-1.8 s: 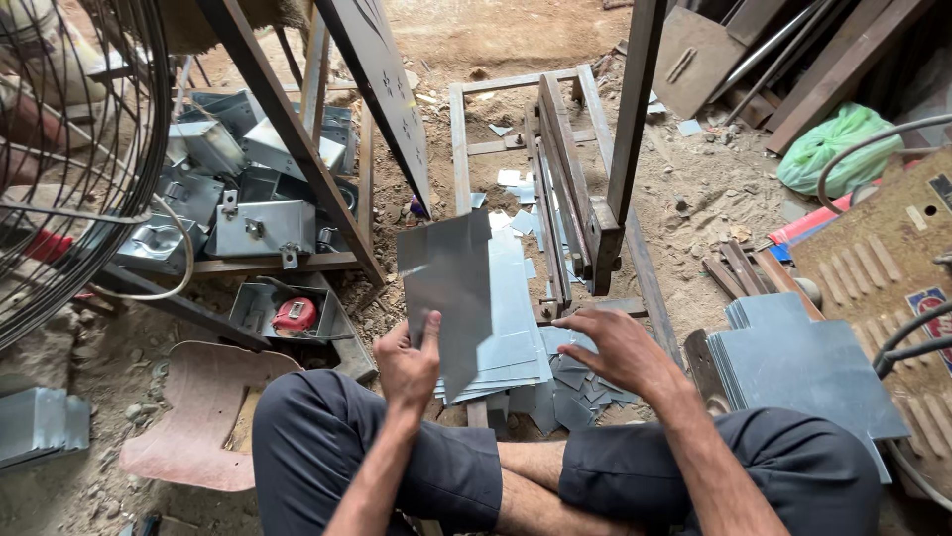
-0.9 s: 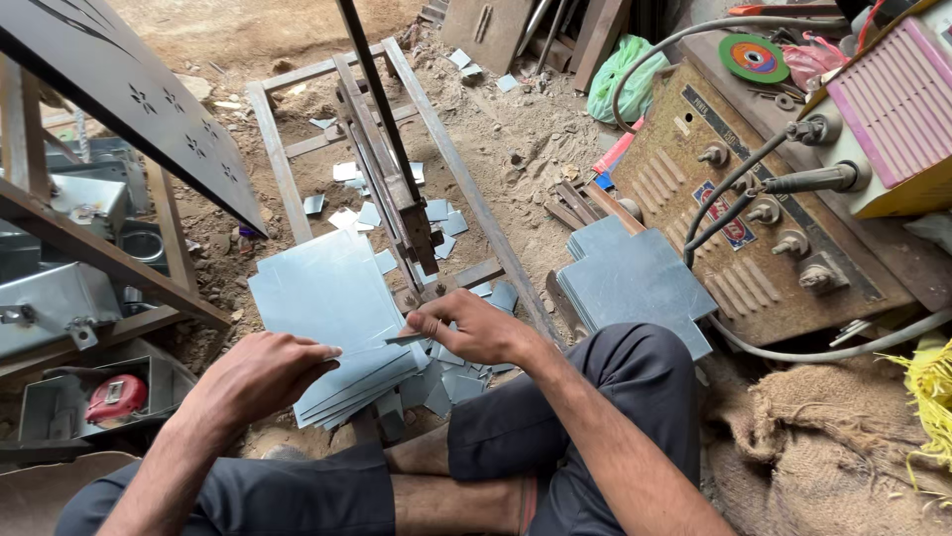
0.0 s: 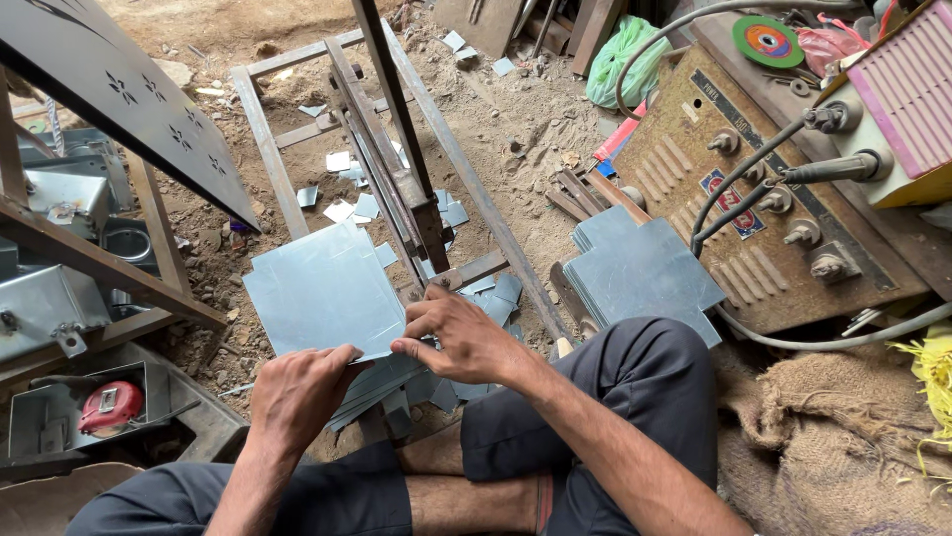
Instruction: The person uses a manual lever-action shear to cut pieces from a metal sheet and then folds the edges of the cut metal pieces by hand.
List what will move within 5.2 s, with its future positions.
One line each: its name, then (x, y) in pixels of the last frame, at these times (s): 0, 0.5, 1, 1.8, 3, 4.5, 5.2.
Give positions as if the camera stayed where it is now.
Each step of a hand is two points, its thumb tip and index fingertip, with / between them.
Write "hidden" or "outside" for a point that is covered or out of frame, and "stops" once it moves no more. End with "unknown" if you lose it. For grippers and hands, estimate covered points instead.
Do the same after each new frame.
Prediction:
notched metal sheet: (342, 362) (340, 368) (343, 369) (345, 372) (336, 359) (342, 356) (339, 343)
left hand: (364, 360)/(346, 361) (361, 360)/(339, 378) (355, 363)/(337, 383) (354, 366)/(338, 389) (353, 365)/(342, 354) (359, 361)/(346, 349) (356, 352)/(348, 339)
right hand: (395, 352)/(411, 350) (394, 338)/(413, 351) (395, 326)/(415, 354) (396, 321)/(404, 347) (396, 374)/(402, 346) (403, 360)/(400, 348) (397, 350)/(406, 334)

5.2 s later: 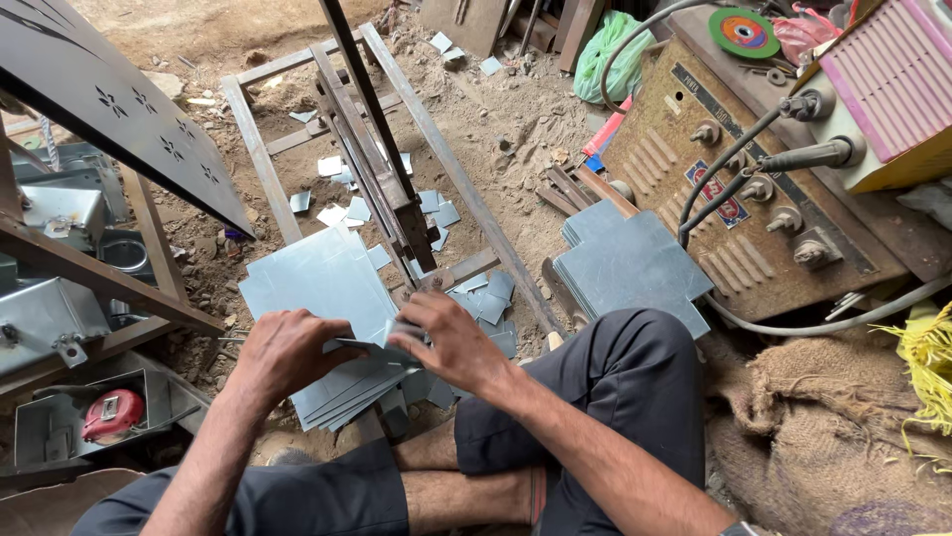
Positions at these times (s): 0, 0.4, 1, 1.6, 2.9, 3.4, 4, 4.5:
right hand: (391, 349)/(399, 333) (395, 326)/(407, 342) (392, 353)/(403, 338) (388, 328)/(402, 344) (393, 324)/(416, 349) (395, 328)/(406, 343) (389, 343)/(401, 332) (402, 303)/(415, 324)

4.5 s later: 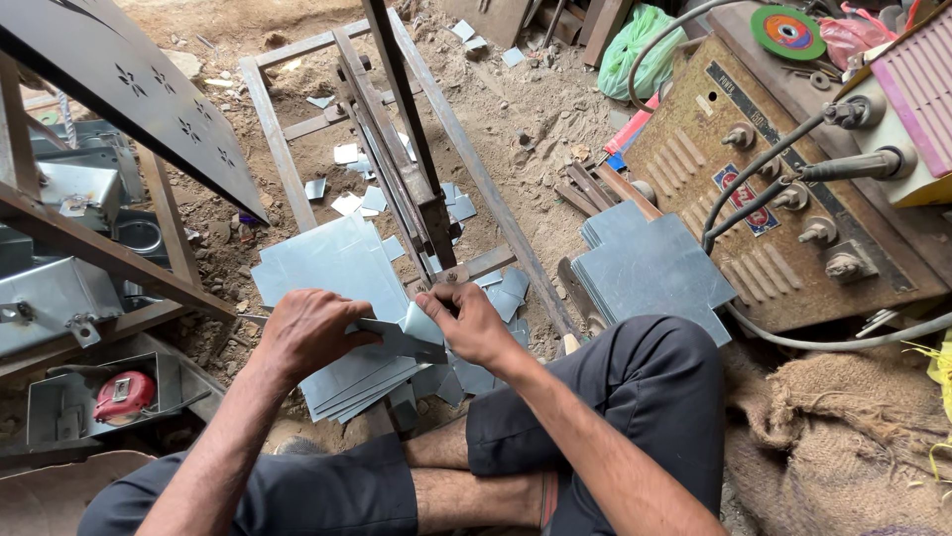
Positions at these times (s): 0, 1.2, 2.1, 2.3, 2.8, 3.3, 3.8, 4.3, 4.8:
notched metal sheet: (364, 332) (367, 327) (370, 335) (366, 344) (353, 352) (389, 405) (381, 345) (379, 344) (357, 359)
left hand: (373, 337)/(361, 324) (375, 333)/(360, 321) (371, 339)/(352, 325) (370, 347)/(348, 336) (318, 345)/(315, 331) (329, 351)/(349, 371) (322, 338)/(337, 338) (350, 350)/(341, 333) (352, 357)/(220, 312)
right hand: (417, 299)/(428, 321) (420, 294)/(430, 318) (428, 304)/(427, 318) (448, 286)/(449, 301) (489, 264)/(450, 293) (465, 294)/(466, 318) (478, 280)/(478, 307) (443, 310)/(447, 307) (418, 332)/(424, 324)

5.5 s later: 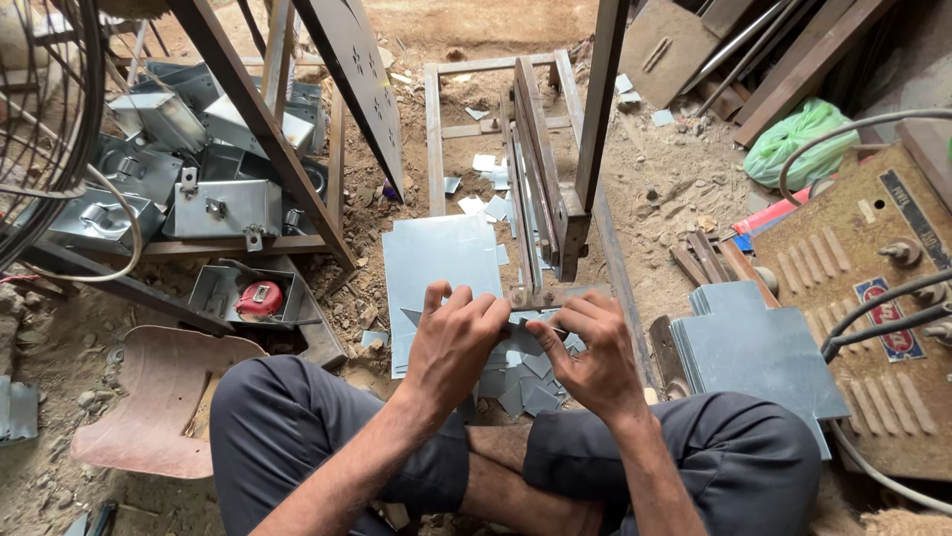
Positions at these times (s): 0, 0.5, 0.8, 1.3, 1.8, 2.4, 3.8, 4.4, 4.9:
notched metal sheet: (491, 320) (498, 331) (500, 331) (515, 326) (513, 376) (486, 326) (500, 211) stops
shear's long steel lever handle: (601, 95) (601, 95) (601, 95) (601, 95) (601, 95) (601, 95) (744, 4) outside (830, 368)
left hand: (500, 319)/(491, 319) (511, 324)/(494, 317) (508, 327)/(497, 309) (453, 349)/(437, 310) (445, 378)/(458, 372) (450, 340)/(461, 338) (476, 220)/(475, 221) (478, 226)/(470, 228) (473, 220)/(466, 224)
right hand: (525, 328)/(546, 334) (538, 306)/(544, 321) (534, 315)/(548, 315) (604, 278)/(614, 327) (702, 279)/(653, 282) (683, 246)/(630, 251) (728, 51)/(659, 133) (711, 127)/(685, 182) (748, 278)/(692, 312)

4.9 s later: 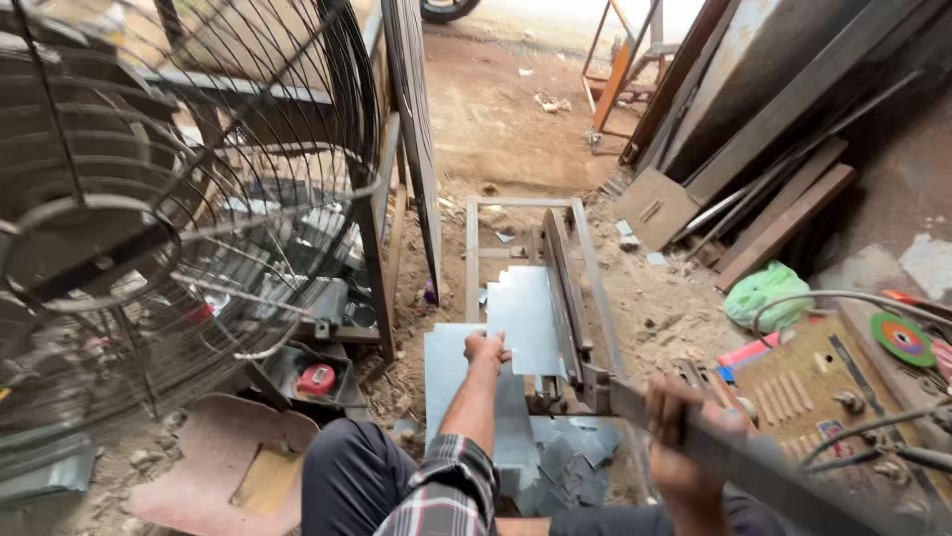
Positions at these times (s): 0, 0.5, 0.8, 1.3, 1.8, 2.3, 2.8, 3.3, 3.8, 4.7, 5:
notched metal sheet: (524, 320) (519, 316) (519, 315) (507, 383) (491, 494) (471, 450) (473, 452) (473, 446) (484, 445) (473, 445) (481, 445)
shear's long steel lever handle: (759, 473) (702, 515) (795, 383) (655, 165) (642, 231) stops
left hand: (504, 330)/(496, 332) (500, 329)/(486, 325) (500, 326)/(492, 323) (473, 378)/(459, 369) (430, 457)/(435, 453) (404, 433)/(421, 414) (419, 435)/(436, 434) stops
right hand: (719, 414)/(684, 432) (717, 457)/(656, 435) (724, 347)/(678, 379) (659, 186)/(636, 202) (613, 444)/(581, 449) (557, 483)/(551, 472) (529, 478)/(545, 468) (549, 457)/(549, 466) (572, 459)/(555, 457) (553, 449)/(555, 474) (562, 452)/(553, 467)

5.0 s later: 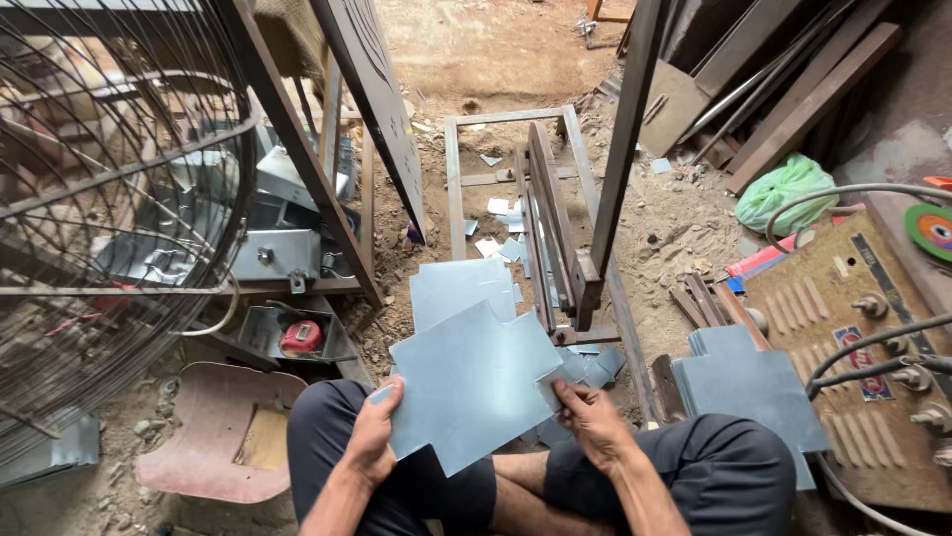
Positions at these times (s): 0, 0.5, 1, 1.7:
notched metal sheet: (473, 384) (466, 382) (492, 389) (603, 478)
left hand: (399, 379)/(420, 376) (400, 373)/(423, 378) (413, 387)/(438, 382) outside
right hand: (558, 383)/(550, 398) (536, 390)/(545, 394) (583, 392)/(569, 400) (767, 432)/(686, 424)

